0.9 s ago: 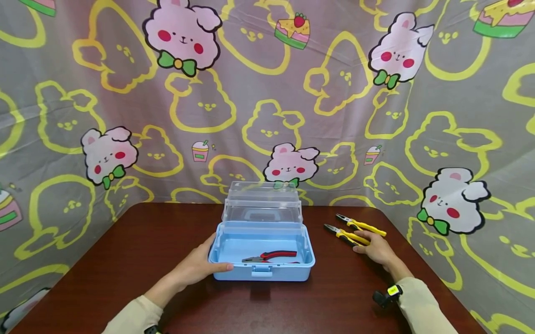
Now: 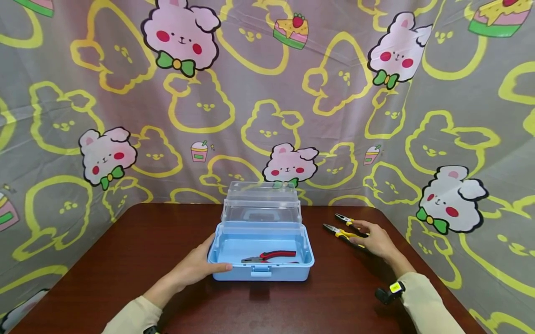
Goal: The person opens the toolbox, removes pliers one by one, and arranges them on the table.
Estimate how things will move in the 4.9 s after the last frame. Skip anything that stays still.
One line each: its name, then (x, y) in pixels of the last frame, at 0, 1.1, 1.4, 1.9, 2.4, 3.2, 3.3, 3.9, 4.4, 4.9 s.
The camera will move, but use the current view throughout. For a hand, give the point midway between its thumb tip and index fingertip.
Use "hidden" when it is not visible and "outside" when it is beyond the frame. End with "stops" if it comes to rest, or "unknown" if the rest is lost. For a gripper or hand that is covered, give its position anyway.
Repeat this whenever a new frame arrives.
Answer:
right hand: (351, 230) (329, 224) (322, 226) (306, 228) (289, 233) (268, 251) (267, 252) (269, 255) (266, 256) (261, 250)

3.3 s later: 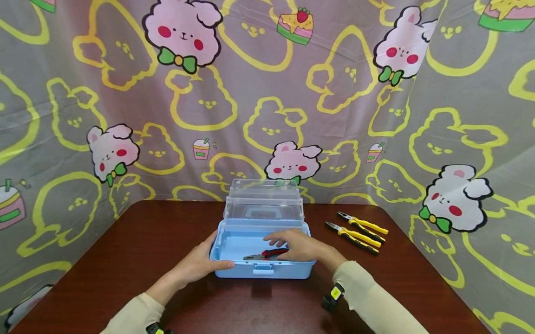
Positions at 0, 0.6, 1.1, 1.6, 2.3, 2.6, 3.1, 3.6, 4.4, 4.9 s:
red and black pliers: (270, 254) (270, 254) (271, 253) (266, 251) (270, 247) (278, 243) (294, 241) (315, 239) (335, 239) (339, 242)
right hand: (269, 251) (271, 253) (268, 254) (263, 249) (270, 244) (276, 241) (292, 240) (314, 238) (336, 238) (339, 241)

